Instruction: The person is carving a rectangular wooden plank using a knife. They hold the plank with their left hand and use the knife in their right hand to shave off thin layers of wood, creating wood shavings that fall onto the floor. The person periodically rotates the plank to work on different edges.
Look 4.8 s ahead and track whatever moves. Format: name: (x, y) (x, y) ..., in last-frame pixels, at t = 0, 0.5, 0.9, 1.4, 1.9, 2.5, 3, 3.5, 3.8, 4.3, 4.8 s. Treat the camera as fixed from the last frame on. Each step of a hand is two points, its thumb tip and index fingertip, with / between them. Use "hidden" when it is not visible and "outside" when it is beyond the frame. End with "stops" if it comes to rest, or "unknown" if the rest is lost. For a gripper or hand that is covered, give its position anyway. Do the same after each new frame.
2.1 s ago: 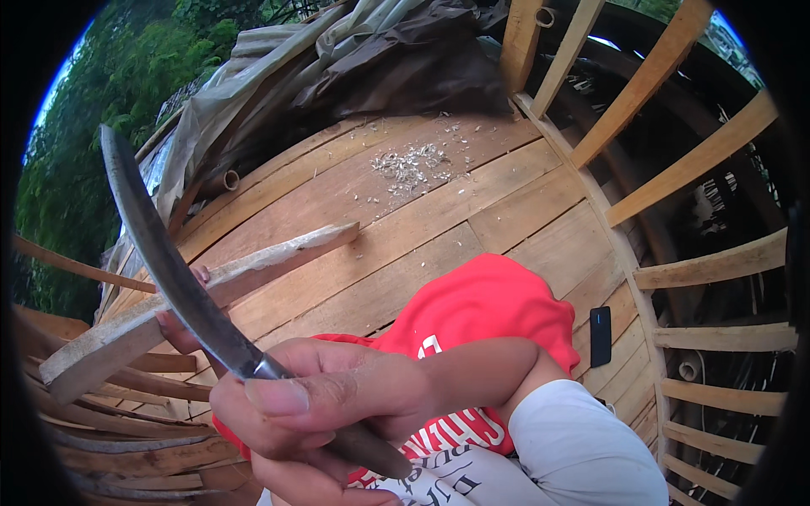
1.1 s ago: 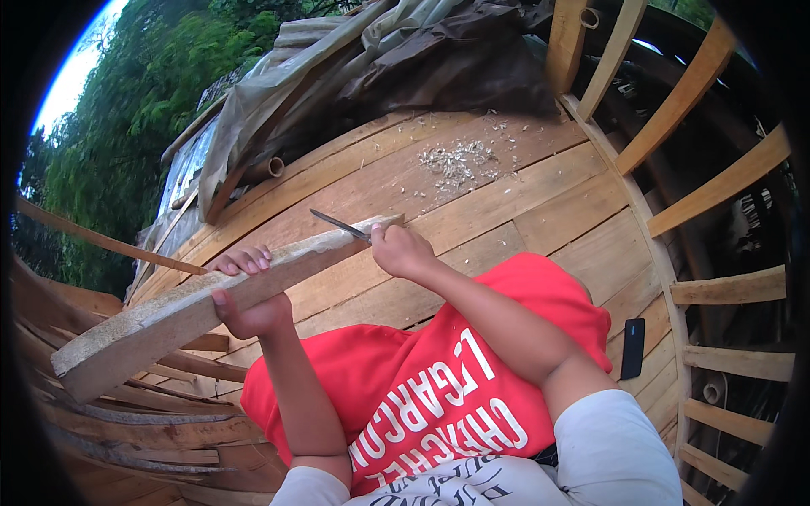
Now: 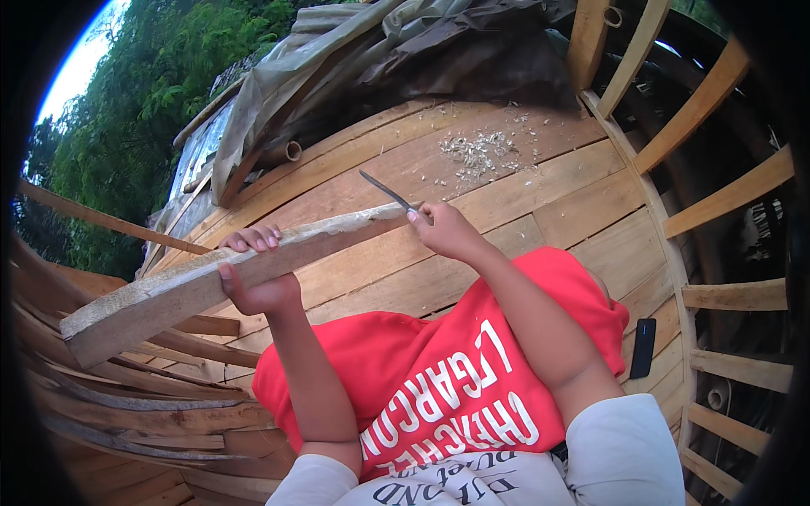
long wooden plank: (247, 263) (240, 257) (241, 264) (252, 259) (258, 256) (249, 262) (245, 271) (222, 266) (225, 258) (212, 260) (191, 261)
knife with a dark handle: (408, 206) (452, 149) (425, 213) (382, 210) (385, 207) (380, 195) (402, 204) (350, 229) (373, 232) stops
left hand: (218, 270)/(241, 247) (232, 256)/(251, 237) (240, 262)/(259, 240) (214, 266)/(239, 243) (223, 267)/(247, 244) (232, 264)/(254, 244) (214, 284)/(241, 252) (176, 308)/(227, 233) (182, 301)/(235, 227) (186, 298)/(239, 227) (197, 290)/(247, 222)
right hand: (414, 214)/(424, 225) (455, 165)/(459, 166) (418, 223)/(427, 232) (399, 201)/(409, 227) (401, 198)/(407, 219) (402, 191)/(411, 214) (407, 194)/(416, 222) (372, 236)/(383, 254) (375, 234)/(386, 251) (383, 238)/(393, 253) (388, 237)/(398, 249)

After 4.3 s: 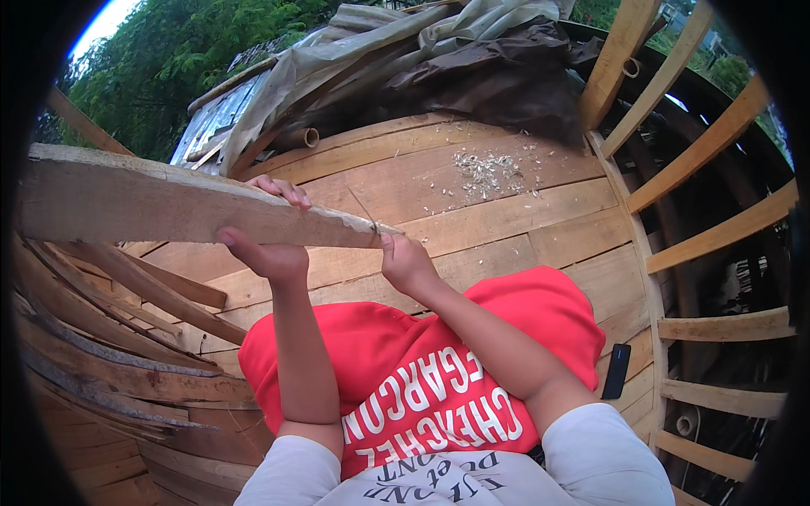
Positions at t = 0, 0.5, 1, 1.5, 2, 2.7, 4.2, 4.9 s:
long wooden plank: (240, 213) (219, 208) (218, 212) (223, 197) (219, 202) (211, 211) (221, 192) (208, 206)
knife with a dark handle: (376, 228) (375, 226) (389, 226) (391, 226) (395, 232) (398, 217) (407, 236) (389, 223)
left hand: (208, 242)/(271, 188) (223, 235)/(281, 185) (217, 234)/(273, 183) (217, 234)/(269, 181) (212, 233)/(266, 183) (213, 237)/(266, 186) (210, 227)/(265, 184) (211, 230)/(264, 187)
right hand: (391, 233)/(395, 249) (395, 233)/(399, 247) (398, 231)/(403, 250) (393, 228)/(398, 245) (394, 233)/(402, 250) (399, 225)/(405, 248) (404, 228)/(411, 244) (393, 222)/(401, 240)

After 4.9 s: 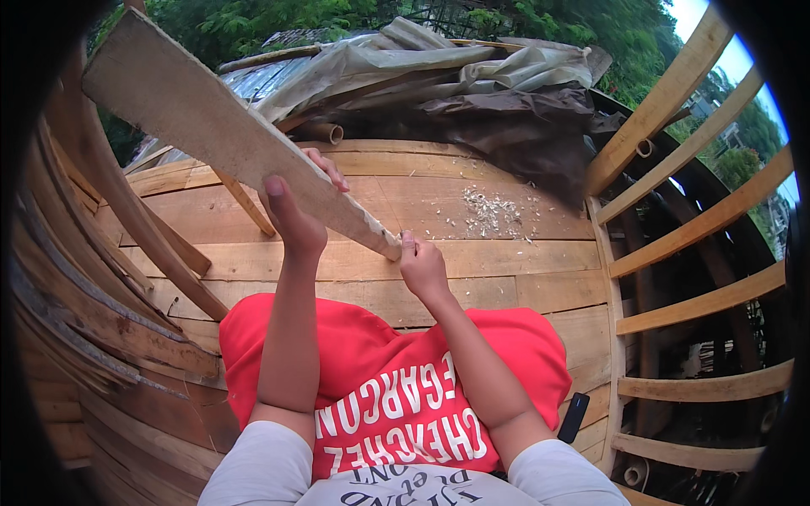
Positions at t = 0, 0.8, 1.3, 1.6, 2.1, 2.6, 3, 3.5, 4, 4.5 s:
long wooden plank: (259, 156) (275, 143) (276, 147) (271, 152) (257, 156) (268, 160) (268, 162) (279, 168) stops
knife with a dark handle: (401, 234) (415, 244) (403, 235) (408, 246) (405, 239) (402, 244) (421, 236) (424, 227) (430, 223) (443, 223)
left hand: (262, 181)/(317, 159) (269, 173)/(328, 156) (268, 175)/(321, 158) (257, 173)/(313, 157) (240, 172)/(300, 156) (254, 175)/(310, 157) (246, 175)/(303, 156) (243, 181)/(310, 158) (230, 180)/(298, 160) (231, 179)/(299, 160)
right hand: (407, 235)/(406, 254) (414, 244)/(414, 261) (406, 240)/(407, 257) (407, 249)/(410, 261) (411, 249)/(420, 258) (409, 246)/(413, 260) (414, 236)/(416, 257) (402, 231)/(408, 238) (409, 233)/(423, 242) (445, 219)/(431, 236)

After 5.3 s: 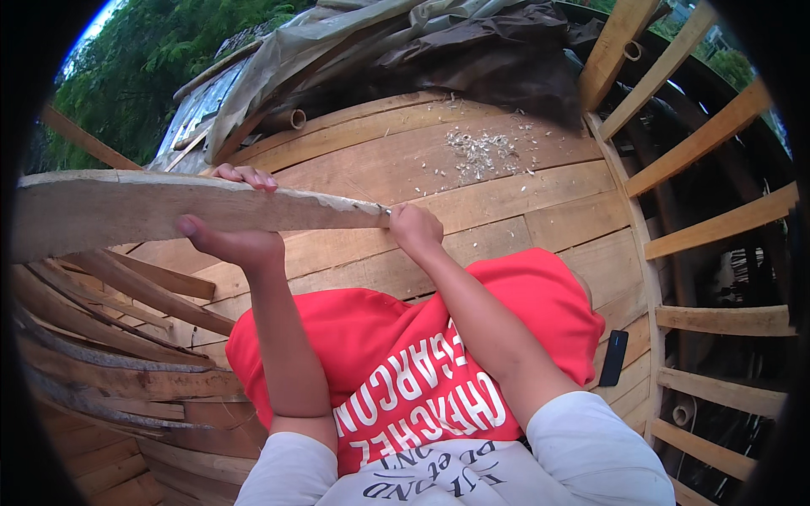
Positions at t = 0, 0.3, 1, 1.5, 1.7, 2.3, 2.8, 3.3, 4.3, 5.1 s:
long wooden plank: (218, 206) (217, 204) (205, 210) (215, 201) (209, 204) (230, 206) (227, 204) (229, 160) (334, 64) (304, 76)
knife with a dark handle: (385, 210) (373, 208) (356, 206) (395, 208) (423, 188) (348, 207) (363, 206) (348, 189) (387, 170) (374, 166)
left hand: (170, 228)/(233, 175) (177, 229)/(236, 177) (184, 233)/(244, 179) (181, 225)/(242, 173) (176, 231)/(236, 178) (163, 236)/(229, 179) (179, 231)/(237, 175) (192, 163)/(254, 136) (330, 44)/(359, 66) (285, 61)/(319, 66)
right hand: (397, 199)/(400, 221) (389, 200)/(394, 221) (389, 199)/(396, 219) (407, 197)/(414, 217) (425, 181)/(439, 203) (358, 210)/(369, 224) (373, 210)/(385, 224) (376, 180)/(376, 209) (410, 167)/(402, 189) (397, 168)/(390, 193)

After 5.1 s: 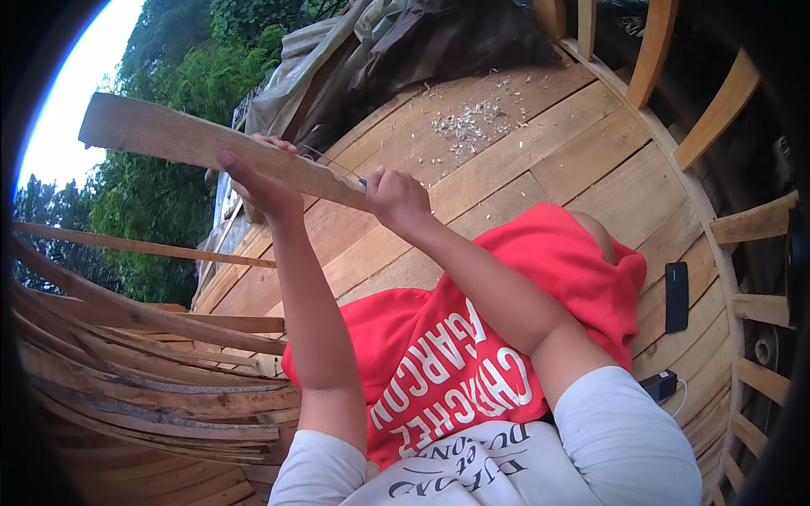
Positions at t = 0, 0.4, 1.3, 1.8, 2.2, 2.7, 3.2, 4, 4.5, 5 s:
long wooden plank: (244, 154) (248, 156) (234, 193) (237, 182) (245, 169) (237, 211) (239, 254) stops
knife with a dark handle: (362, 181) (370, 187) (363, 195) (358, 193) (372, 190) (367, 163) (363, 190) (381, 191) (396, 172) (391, 190)
left hand: (218, 159)/(259, 137) (219, 166)/(262, 139) (200, 199)/(237, 175) (205, 187)/(240, 162) (216, 178)/(251, 153) (203, 228)/(249, 189) (201, 287)/(239, 238) (199, 287)/(237, 236) (194, 291)/(225, 250) (197, 286)/(230, 242)
right hand: (380, 176)/(389, 198) (386, 179)/(393, 200) (375, 180)/(385, 199) (371, 182)/(382, 200) (387, 181)/(393, 201) (370, 166)/(389, 190) (349, 214)/(367, 218) (362, 204)/(367, 210) (386, 192)/(393, 196) (384, 188)/(390, 204)

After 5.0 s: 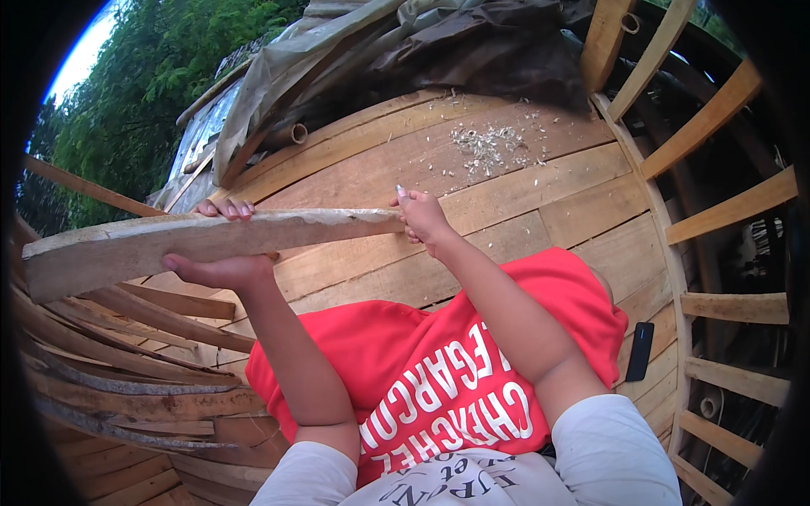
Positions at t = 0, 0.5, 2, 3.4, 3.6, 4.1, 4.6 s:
knife with a dark handle: (401, 192) (379, 219) (364, 217) (367, 209) (372, 213) (378, 210) (382, 207)
right hand: (395, 189)/(394, 207) (394, 209)/(400, 229) (388, 206)/(394, 225) (387, 200)/(390, 217) (386, 204)/(394, 221) (390, 202)/(398, 219) (396, 198)/(402, 217)

